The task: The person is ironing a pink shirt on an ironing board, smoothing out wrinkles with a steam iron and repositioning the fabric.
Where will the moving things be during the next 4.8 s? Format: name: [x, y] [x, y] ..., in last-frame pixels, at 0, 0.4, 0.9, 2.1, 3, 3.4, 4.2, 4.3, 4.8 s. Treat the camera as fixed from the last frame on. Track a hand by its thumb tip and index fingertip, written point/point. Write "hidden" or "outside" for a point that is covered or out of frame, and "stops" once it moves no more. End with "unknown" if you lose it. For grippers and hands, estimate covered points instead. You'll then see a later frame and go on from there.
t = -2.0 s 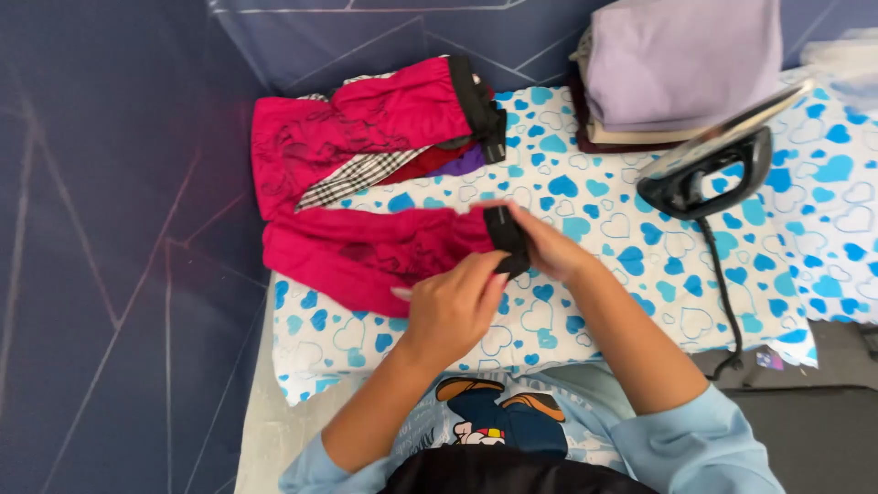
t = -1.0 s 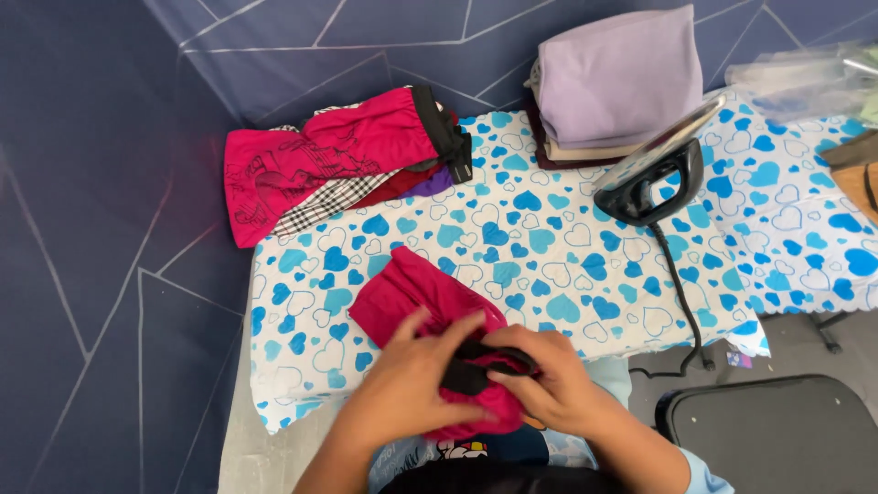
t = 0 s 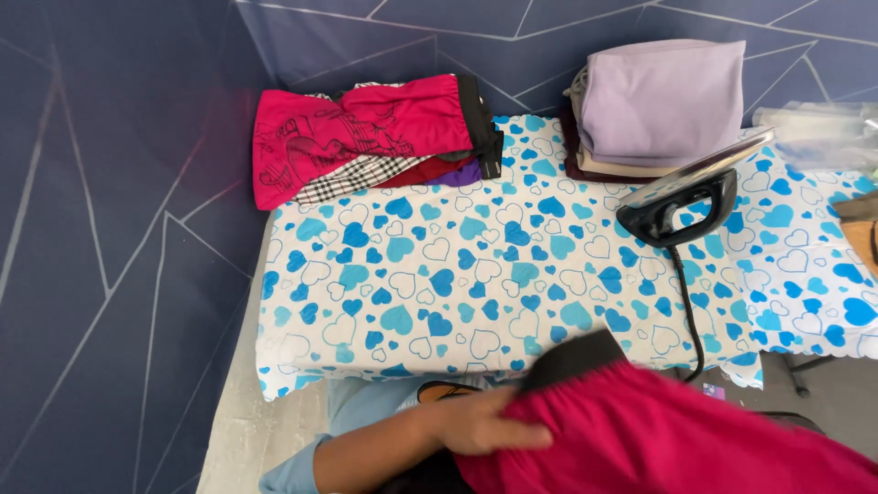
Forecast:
pink guitar-print shorts with black waistband: [645, 432] [465, 306] [450, 305] [459, 281] [460, 282] [467, 281] [437, 283] [436, 283] [459, 290]
black and silver iron: [686, 196] [686, 196] [686, 196] [686, 196] [686, 196] [688, 188] [546, 299] [527, 296] [415, 278]
left hand: [548, 430]/[576, 432] [339, 266]/[307, 239] [348, 285]/[302, 250] [392, 257]/[372, 211] [335, 298]/[301, 309] [341, 262]/[320, 264] [321, 259]/[317, 259] stops
right hand: [695, 314]/[708, 281] [606, 241]/[641, 194] [575, 287]/[590, 268] [500, 272]/[512, 224] [617, 310]/[632, 311] [698, 203]/[696, 207] [545, 276]/[583, 280] [524, 273]/[562, 276] [392, 263]/[435, 261]

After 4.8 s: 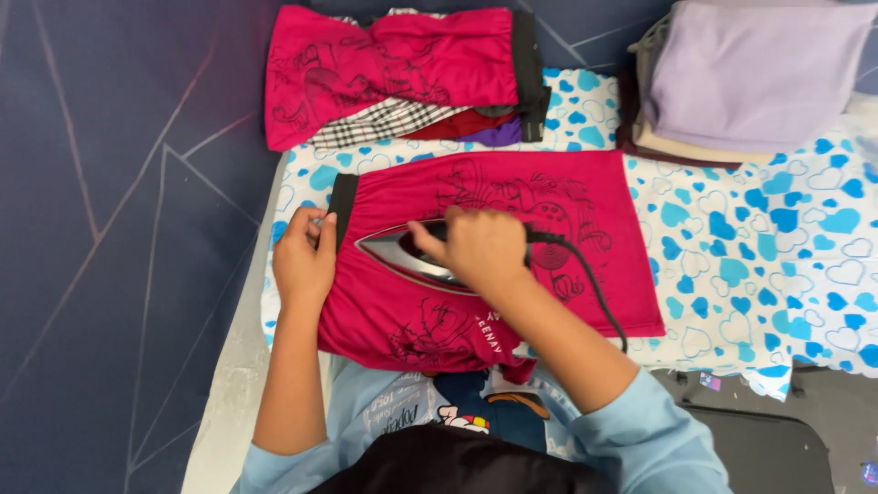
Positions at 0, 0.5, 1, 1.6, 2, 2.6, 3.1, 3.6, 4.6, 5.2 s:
black and silver iron: [436, 252] [506, 252] [610, 226] [506, 229] [429, 212] [500, 212] [602, 191] [510, 188] [517, 195] [630, 269]
left hand: [332, 220]/[328, 222] [333, 221]/[329, 222] [340, 207]/[330, 208] [332, 170]/[327, 176] [335, 169]/[328, 179] [336, 172]/[329, 184] [330, 165]/[328, 180] [336, 169]/[332, 179] [344, 181]/[335, 191] [345, 198]/[331, 206]
right hand: [413, 233]/[459, 235] [492, 221]/[535, 228] [614, 181]/[649, 216] [502, 197]/[533, 191] [412, 180]/[454, 182] [489, 177]/[533, 185] [614, 144]/[648, 171] [512, 152]/[541, 150] [504, 150]/[540, 167] [625, 223]/[669, 262]

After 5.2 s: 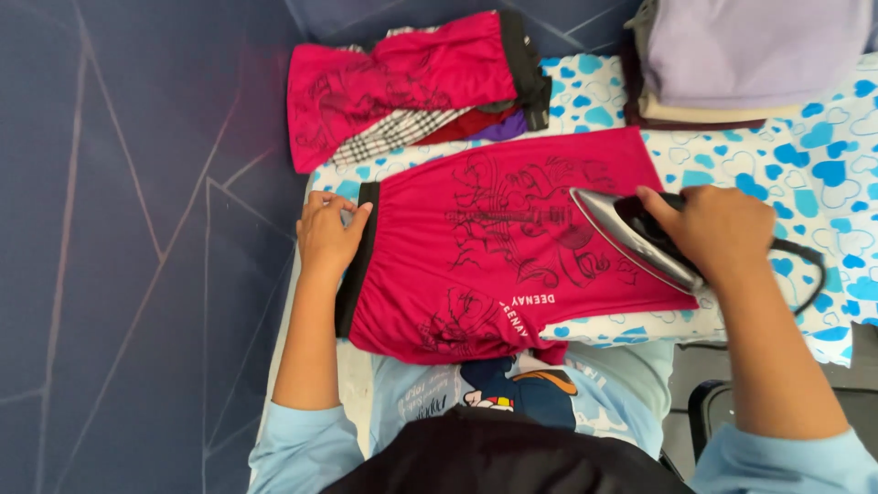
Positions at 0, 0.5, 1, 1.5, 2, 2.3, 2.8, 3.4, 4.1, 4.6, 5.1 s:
black and silver iron: [648, 239] [555, 268] [449, 242] [523, 243] [635, 225] [621, 224] [531, 214] [445, 217] [605, 173] [614, 170] [463, 189]
left hand: [366, 206]/[355, 215] [361, 239]/[355, 247] [361, 242]/[355, 245] [365, 241]/[360, 244] [362, 245]/[358, 245] [370, 203]/[358, 204] [363, 192]/[360, 197] [365, 200]/[360, 204] [366, 197]/[359, 201] [375, 233]/[355, 210] [376, 237]/[362, 217]
right hand: [638, 194]/[692, 229] [548, 254]/[585, 250] [428, 229]/[464, 217] [513, 223]/[551, 218] [631, 186]/[675, 199] [619, 189]/[663, 204] [525, 189]/[560, 180] [429, 199]/[460, 185] [597, 136]/[635, 133] [608, 128]/[647, 132] [444, 165]/[480, 156]

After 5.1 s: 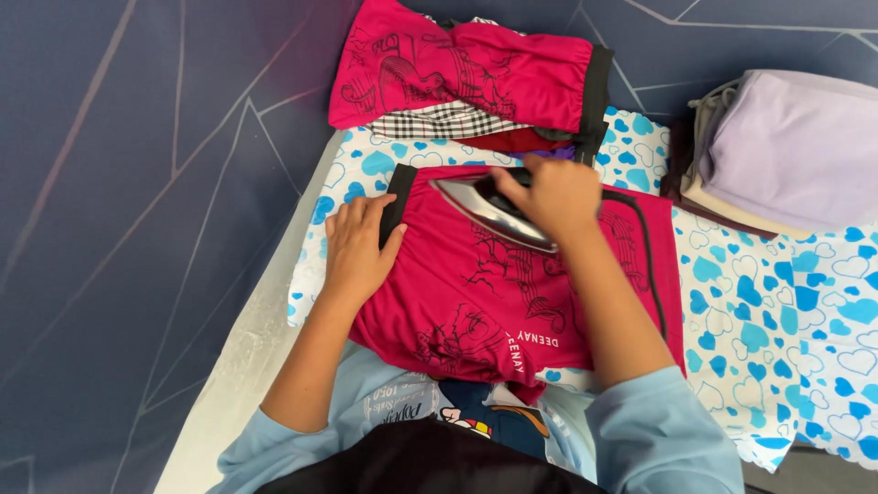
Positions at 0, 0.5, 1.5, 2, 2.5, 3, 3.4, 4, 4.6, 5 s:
black and silver iron: [503, 206] [512, 204] [676, 303] [612, 330] [464, 265] [527, 285] [616, 307] [587, 284] [463, 237] [546, 259]
left hand: [402, 225]/[392, 199] [403, 227]/[397, 206] [393, 223]/[371, 211] [378, 206]/[370, 212] [377, 209]/[372, 206] [376, 210]/[371, 208] [374, 209]/[368, 209] [377, 203]/[373, 202] [392, 207]/[380, 202] [403, 190]/[387, 187]
right hand: [496, 176]/[530, 179] [505, 175]/[541, 179] [691, 262]/[718, 294] [618, 315]/[648, 323] [450, 244]/[493, 243] [524, 263]/[563, 266] [627, 276]/[662, 301] [593, 256]/[631, 270] [457, 217]/[493, 216] [545, 235]/[581, 239]

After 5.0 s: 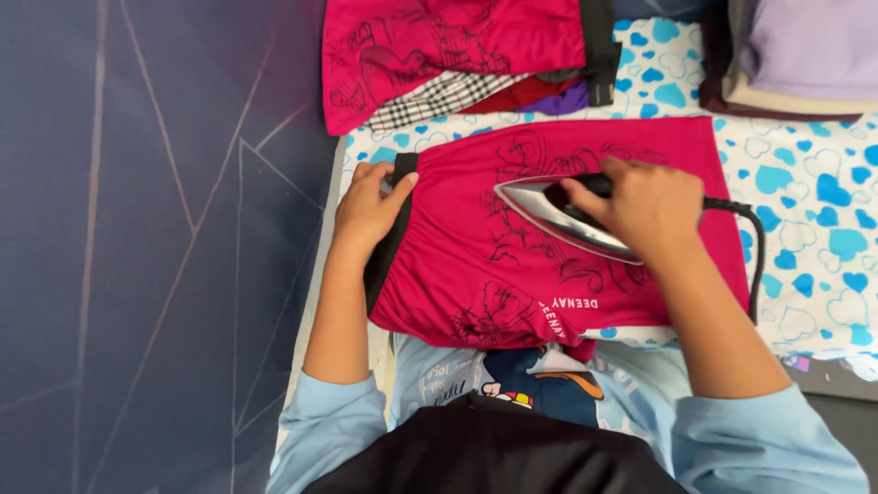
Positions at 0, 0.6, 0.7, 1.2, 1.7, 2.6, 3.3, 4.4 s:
black and silver iron: [576, 214] [574, 202] [541, 196] [529, 182] [623, 170] [620, 172] [495, 167] [679, 240]
left hand: [414, 179]/[399, 179] [401, 151]/[393, 156] [401, 153]/[392, 158] [399, 157]/[387, 163] [554, 189]/[546, 133] [442, 151]/[431, 142] [412, 155]/[398, 147] [578, 197]/[584, 156]
right hand: [569, 189]/[612, 184] [571, 181]/[603, 168] [529, 175]/[562, 164] [508, 157]/[545, 149] [615, 133]/[660, 139] [618, 136]/[662, 139] [481, 141]/[520, 137] [680, 206]/[727, 220]

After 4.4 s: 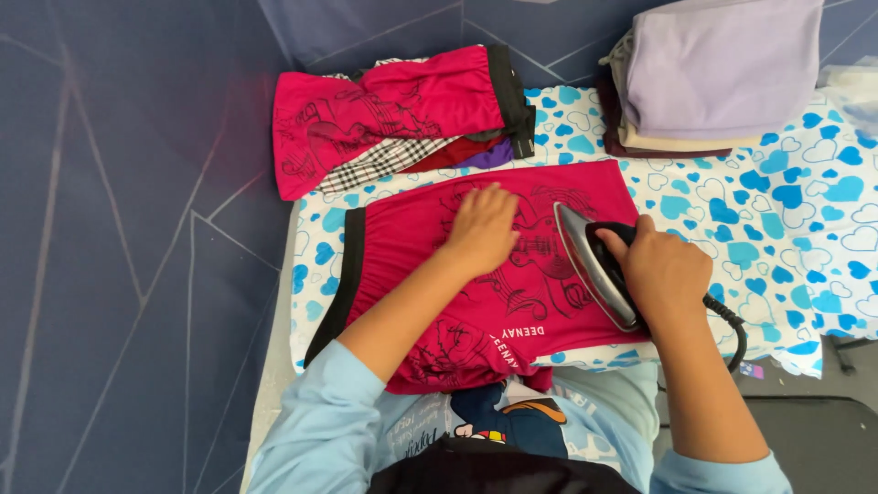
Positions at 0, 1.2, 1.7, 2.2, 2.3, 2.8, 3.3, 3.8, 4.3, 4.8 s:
black and silver iron: [605, 265] [636, 230] [623, 225] [597, 212] [587, 209] [511, 209] [441, 222] [575, 218] [623, 311] [526, 308]
left hand: [516, 236]/[515, 200] [555, 231]/[542, 185] [554, 231]/[542, 186] [441, 228]/[431, 197] [409, 219]/[409, 200] [360, 236]/[348, 239] [362, 246]/[343, 241] [358, 274]/[343, 277] [344, 267]/[340, 276] [337, 267]/[334, 267]
right hand: [598, 234]/[642, 243] [646, 186]/[662, 199] [628, 184]/[649, 193] [596, 183]/[608, 175] [584, 181]/[594, 170] [506, 188]/[528, 173] [426, 205]/[441, 186] [569, 192]/[594, 180] [621, 310]/[662, 304] [519, 307]/[550, 288]

